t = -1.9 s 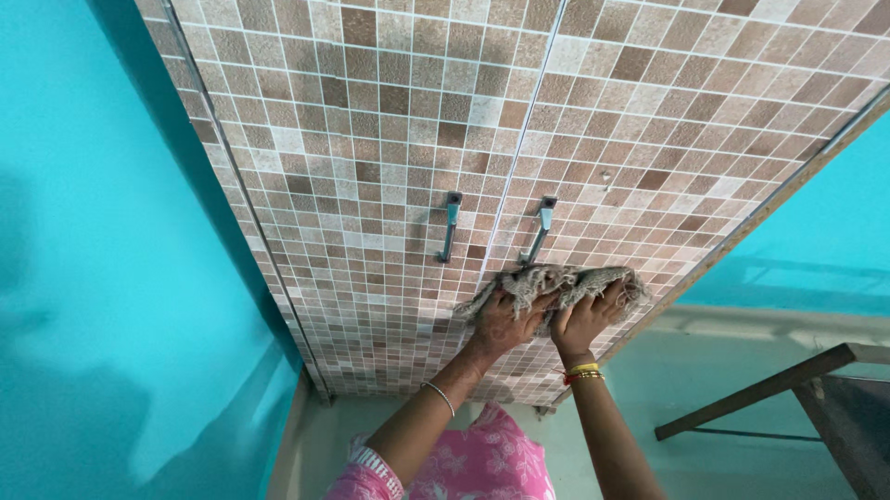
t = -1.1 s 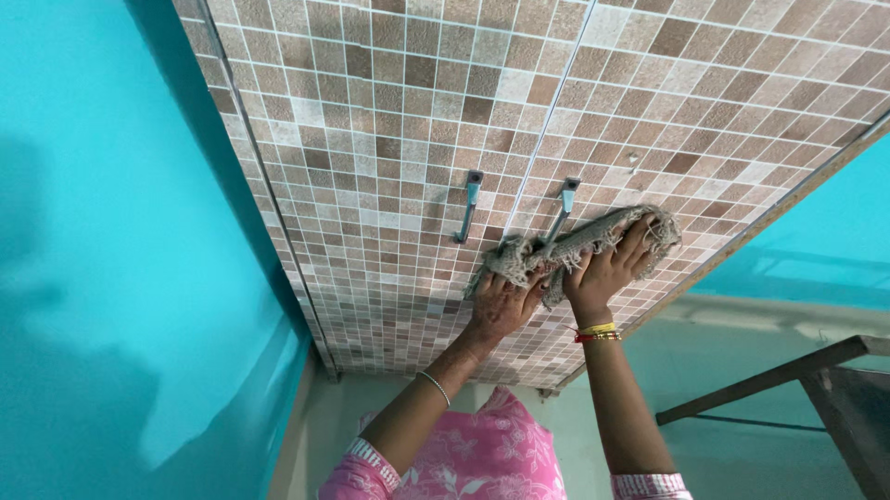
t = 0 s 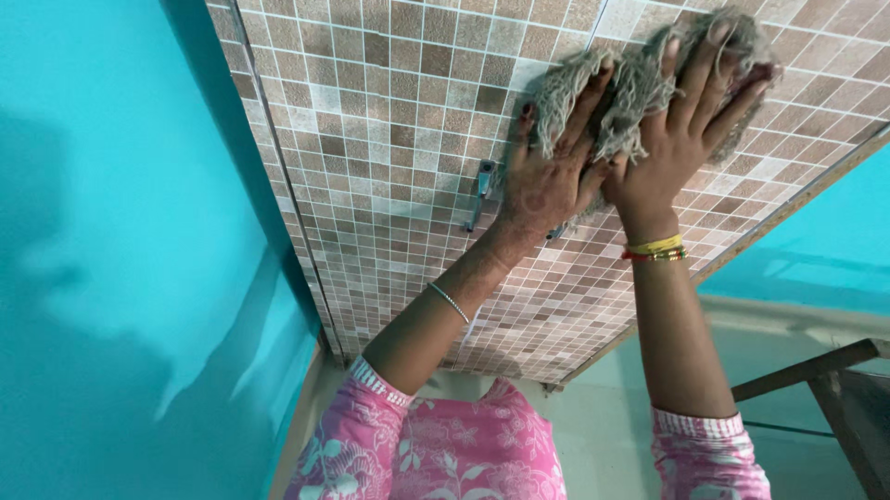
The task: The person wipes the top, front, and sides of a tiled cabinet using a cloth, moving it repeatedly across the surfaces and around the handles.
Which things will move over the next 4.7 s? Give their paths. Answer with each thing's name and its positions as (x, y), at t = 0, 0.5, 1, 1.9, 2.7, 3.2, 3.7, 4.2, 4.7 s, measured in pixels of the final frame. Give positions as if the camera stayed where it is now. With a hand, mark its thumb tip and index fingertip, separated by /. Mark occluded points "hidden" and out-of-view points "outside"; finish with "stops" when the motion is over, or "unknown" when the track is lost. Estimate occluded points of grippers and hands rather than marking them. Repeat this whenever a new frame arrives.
grey frayed cleaning cloth: (629, 104) (637, 115) (617, 149) (566, 231) (547, 272) (588, 261) (567, 312) (587, 266) (542, 311)
left hand: (618, 161)/(612, 102) (614, 143)/(581, 74) (576, 195)/(556, 127) (530, 262)/(524, 227) (514, 290)/(510, 263) (546, 288)/(540, 264) (535, 331)/(536, 314) (547, 291)/(540, 268) (518, 321)/(514, 303)
right hand: (611, 128)/(669, 51) (673, 122)/(729, 70) (659, 156)/(713, 114) (577, 240)/(626, 210) (568, 278)/(608, 263) (615, 256)/(663, 231) (592, 313)/(635, 300) (620, 264)/(674, 245) (565, 318)/(605, 306)

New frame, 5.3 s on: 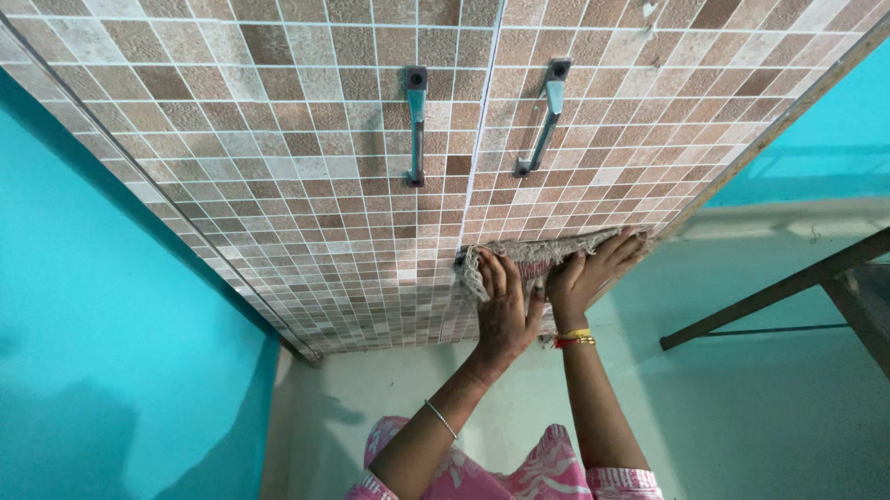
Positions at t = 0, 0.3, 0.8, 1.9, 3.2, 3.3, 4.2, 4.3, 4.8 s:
grey frayed cleaning cloth: (545, 258) (569, 209) (547, 274) (535, 291) (495, 327) (493, 330) (553, 267) (544, 282) (547, 258)
left hand: (540, 291)/(504, 256) (547, 239)/(507, 212) (526, 288)/(512, 270) (520, 302)/(512, 285) (452, 323)/(472, 311) (466, 320)/(480, 306) (539, 283)/(523, 266) (528, 297)/(513, 282) (522, 278)/(513, 260)
right hand: (581, 249)/(631, 230) (620, 202)/(693, 175) (572, 283)/(637, 255) (560, 280)/(619, 290) (525, 303)/(509, 292) (525, 303)/(509, 293) (644, 283)/(664, 266) (620, 291)/(641, 278) (618, 237)/(655, 232)

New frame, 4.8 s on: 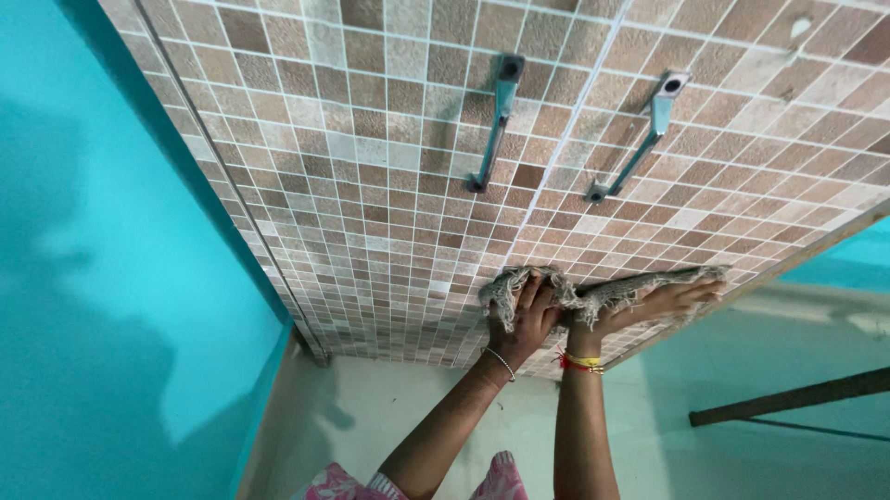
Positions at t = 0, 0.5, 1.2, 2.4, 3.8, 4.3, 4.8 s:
grey frayed cleaning cloth: (587, 294) (637, 222) (789, 45) outside outside outside outside
left hand: (556, 310)/(551, 289) (585, 255)/(576, 216) (730, 100)/outside outside outside outside outside
right hand: (668, 286)/(715, 287) (690, 191)/(796, 166) outside outside outside outside outside

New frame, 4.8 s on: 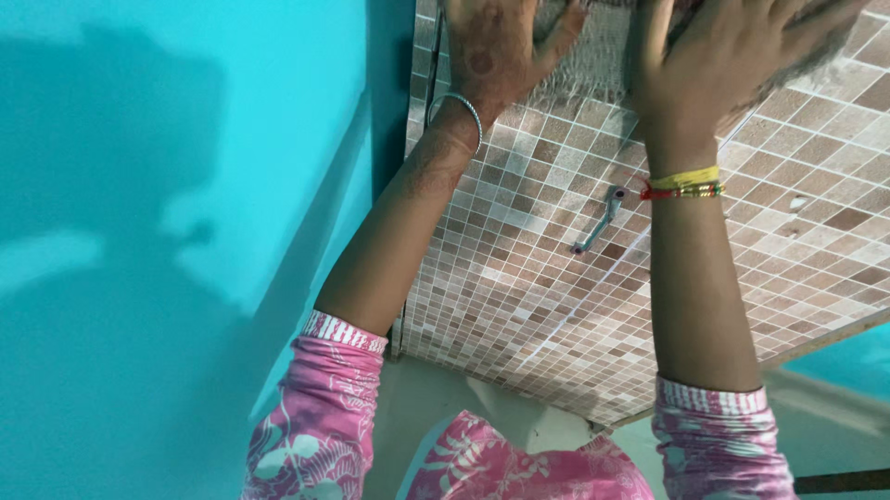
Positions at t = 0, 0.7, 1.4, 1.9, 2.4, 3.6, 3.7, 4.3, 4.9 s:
grey frayed cleaning cloth: (609, 42) (562, 172) (529, 92) (500, 178) (494, 188) (487, 267) (493, 264) (548, 227) (521, 261)
left hand: (577, 24)/outside (534, 188)/(526, 140) (512, 105)/(483, 39) (486, 198)/(463, 156) (485, 214)/(464, 175) (475, 274)/(454, 242) (483, 270)/(460, 237) (531, 235)/(519, 193) (506, 268)/(489, 232)
right hand: outside (586, 178)/(663, 138) (568, 90)/(625, 26) (517, 190)/(552, 144) (509, 193)/(528, 144) (503, 276)/(553, 266) (515, 270)/(571, 266) (581, 235)/(630, 204) (544, 271)/(598, 257)

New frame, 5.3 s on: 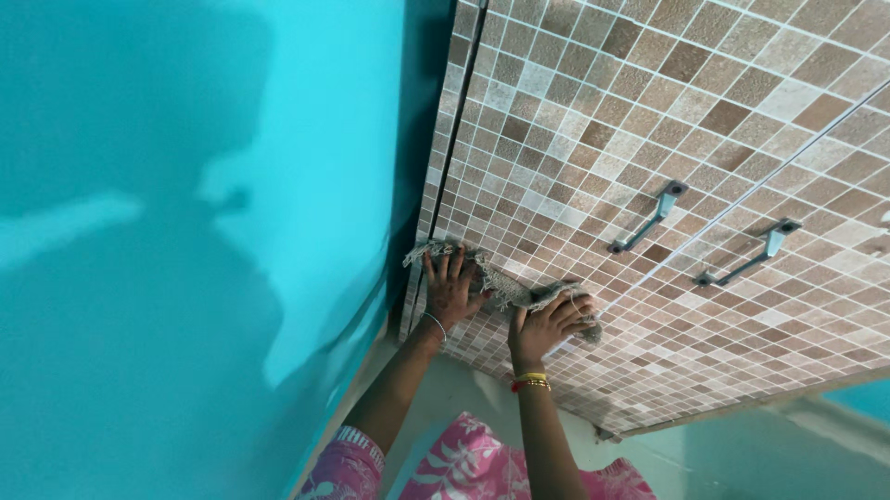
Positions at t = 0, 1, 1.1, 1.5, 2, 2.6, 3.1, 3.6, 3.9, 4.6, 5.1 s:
grey frayed cleaning cloth: (506, 287) (499, 297) (496, 306) (500, 312) (554, 250) (511, 307) (486, 337) (471, 352) (478, 349) (501, 291) (483, 335)
left hand: (493, 292)/(472, 262) (490, 298)/(470, 276) (488, 308)/(470, 287) (485, 319)/(466, 293) (537, 250)/(506, 215) (498, 300)/(474, 284) (475, 332)/(457, 315) (460, 349)/(444, 342) (468, 343)/(449, 329) (471, 274)/(448, 251) (461, 325)/(442, 302)
right hand: (522, 302)/(570, 291) (509, 315)/(539, 293) (504, 322)/(535, 301) (517, 323)/(548, 304) (586, 259)/(650, 248) (527, 313)/(566, 309) (494, 338)/(533, 326) (483, 338)/(517, 326) (494, 338)/(525, 327) (561, 307)/(608, 306) (531, 335)/(565, 359)

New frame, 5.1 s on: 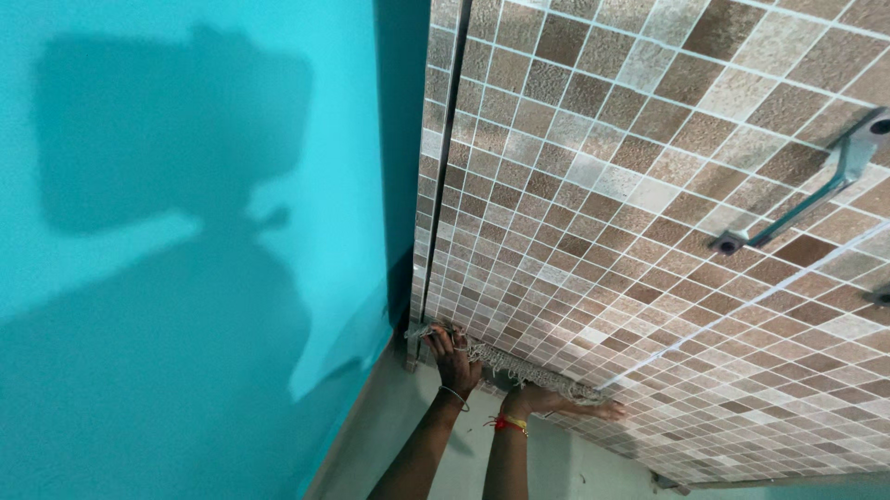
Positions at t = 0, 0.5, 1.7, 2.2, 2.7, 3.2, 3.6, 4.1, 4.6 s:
grey frayed cleaning cloth: (509, 367) (471, 377) (542, 362) (566, 311) (551, 189) outside outside hidden hidden
left hand: (480, 351)/(454, 323) (476, 366)/(450, 341) (513, 352)/(489, 317) (549, 295)/(515, 249) (546, 174)/(477, 119) outside unknown
right hand: (575, 370)/(623, 403) (563, 384)/(607, 419) (637, 383)/(680, 405) (636, 333)/(717, 324) (562, 182)/(591, 112) outside unknown

